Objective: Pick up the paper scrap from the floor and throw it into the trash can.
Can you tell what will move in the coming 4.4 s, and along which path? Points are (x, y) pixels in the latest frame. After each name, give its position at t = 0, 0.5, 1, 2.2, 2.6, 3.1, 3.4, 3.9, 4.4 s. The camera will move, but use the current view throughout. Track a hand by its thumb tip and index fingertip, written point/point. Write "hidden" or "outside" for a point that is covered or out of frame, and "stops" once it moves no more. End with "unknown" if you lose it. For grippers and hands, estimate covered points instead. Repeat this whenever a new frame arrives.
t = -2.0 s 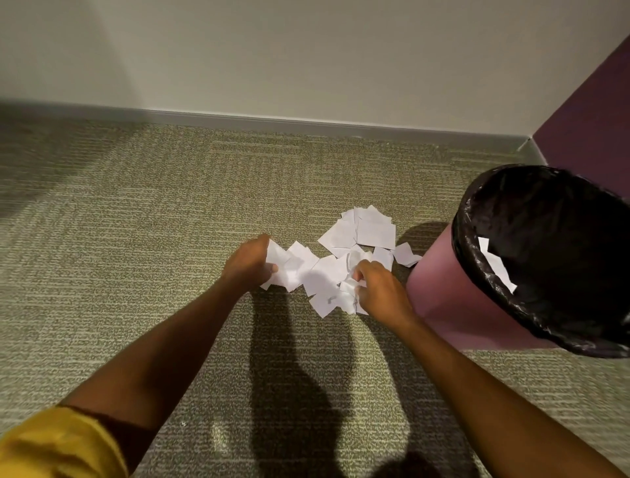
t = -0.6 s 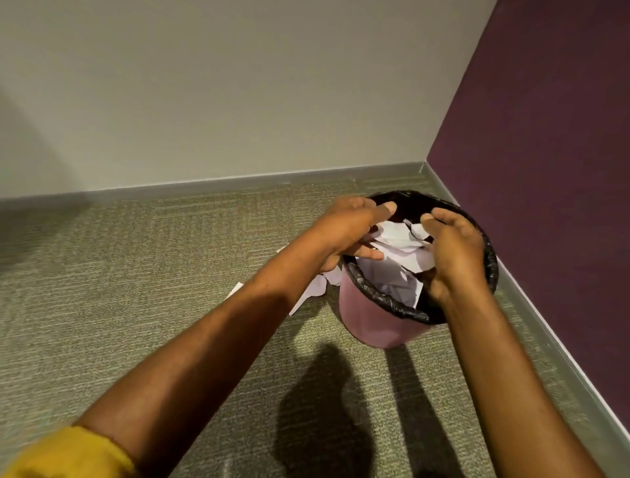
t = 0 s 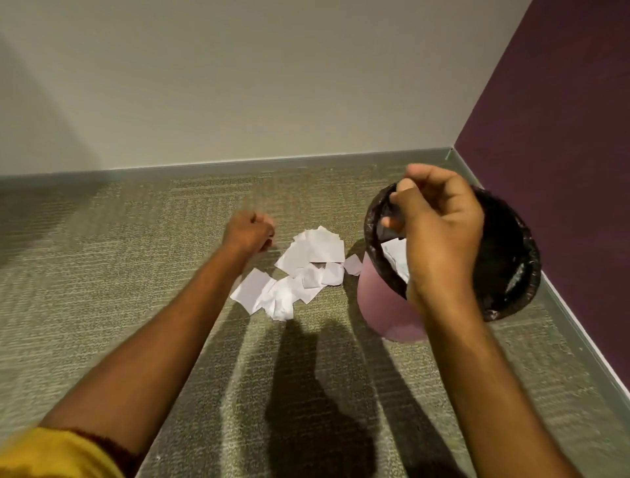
bunch of white paper scraps: (268, 294) (273, 294) (273, 292) (274, 293) (277, 291) (274, 252) (292, 203) (423, 190) (423, 263)
left hand: (270, 234)/(270, 232) (260, 318)/(253, 292) (256, 302)/(251, 291) (263, 295)/(270, 288) (266, 296)/(261, 302) (270, 249)/(268, 254) (287, 198)/(292, 203) (417, 184)/(411, 183) (419, 196)/(415, 184)
right hand: (408, 188)/(411, 175) (291, 288)/(290, 277) (263, 318)/(292, 297) (270, 306)/(277, 282) (266, 291)/(270, 288) (282, 253)/(294, 246) (302, 207)/(315, 196) (436, 183)/(445, 176) (455, 210)/(466, 203)

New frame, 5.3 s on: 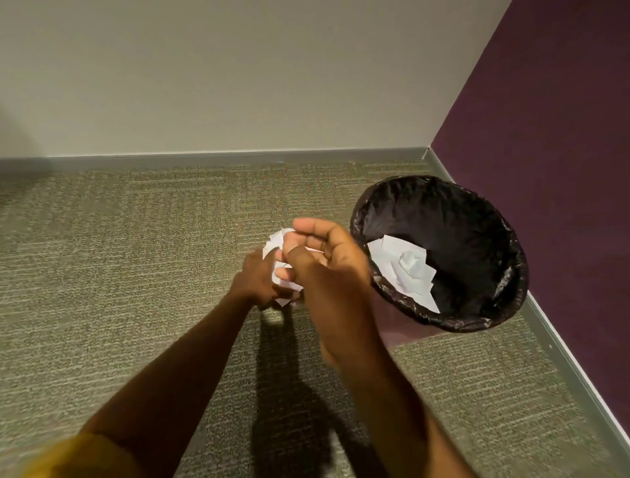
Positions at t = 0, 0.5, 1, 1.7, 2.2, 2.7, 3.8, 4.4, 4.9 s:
bunch of white paper scraps: (288, 287) (294, 269) (286, 272) (283, 271) (282, 295) (291, 311) (280, 310) (267, 256) (419, 181)
left hand: (296, 287)/(280, 258) (290, 287)/(276, 262) (265, 270)/(265, 264) (258, 278)/(258, 274) (270, 295)/(261, 302) (269, 312)/(263, 314) (277, 322)/(276, 319) (267, 262)/(268, 254) (414, 188)/(402, 189)
right hand: (293, 246)/(295, 228) (289, 271)/(299, 255) (293, 267)/(327, 252) (293, 290)/(316, 266) (297, 306)/(298, 289) (300, 322)/(311, 313) (279, 325)/(286, 301) (280, 271)/(272, 240) (421, 210)/(424, 164)

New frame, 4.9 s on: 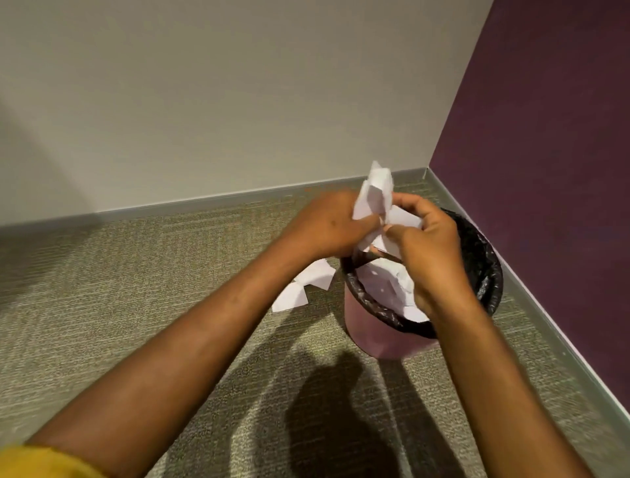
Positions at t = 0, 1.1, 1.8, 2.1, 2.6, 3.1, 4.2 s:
bunch of white paper scraps: (315, 275) (315, 275) (315, 275) (301, 274) (301, 276) (300, 279) (265, 213)
left hand: (379, 217)/(372, 218) (295, 292)/(291, 278) (292, 304)/(287, 295) (286, 304)/(282, 293) (290, 326)/(277, 299) (277, 297)/(271, 306) (262, 223)/(257, 215)
right hand: (389, 235)/(385, 198) (353, 253)/(349, 234) (284, 290)/(278, 273) (296, 275)/(304, 258) (292, 282)/(311, 257) (305, 292)/(311, 274) (268, 224)/(281, 216)

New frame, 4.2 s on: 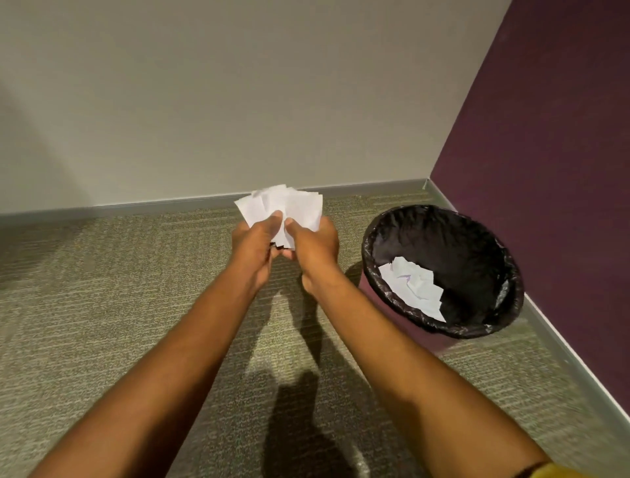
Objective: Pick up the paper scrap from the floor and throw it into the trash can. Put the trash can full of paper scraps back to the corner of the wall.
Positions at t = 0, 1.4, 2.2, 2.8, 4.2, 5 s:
pink trash can with black liner: (439, 277) (439, 277) (439, 277) (431, 272) (475, 204) (445, 157)
bunch of white paper scraps: (282, 211) (420, 287) hidden hidden hidden hidden
left hand: (282, 220)/(275, 212) (388, 221)/(397, 219) (357, 244)/(360, 231) (403, 276)/(363, 273) (488, 206)/(479, 199) (434, 137)/(434, 135)
right hand: (289, 221)/(301, 214) (438, 241)/(460, 222) (470, 237)/(481, 224) (526, 262)/(540, 266) (583, 227)/(593, 222) (490, 159)/(495, 167)

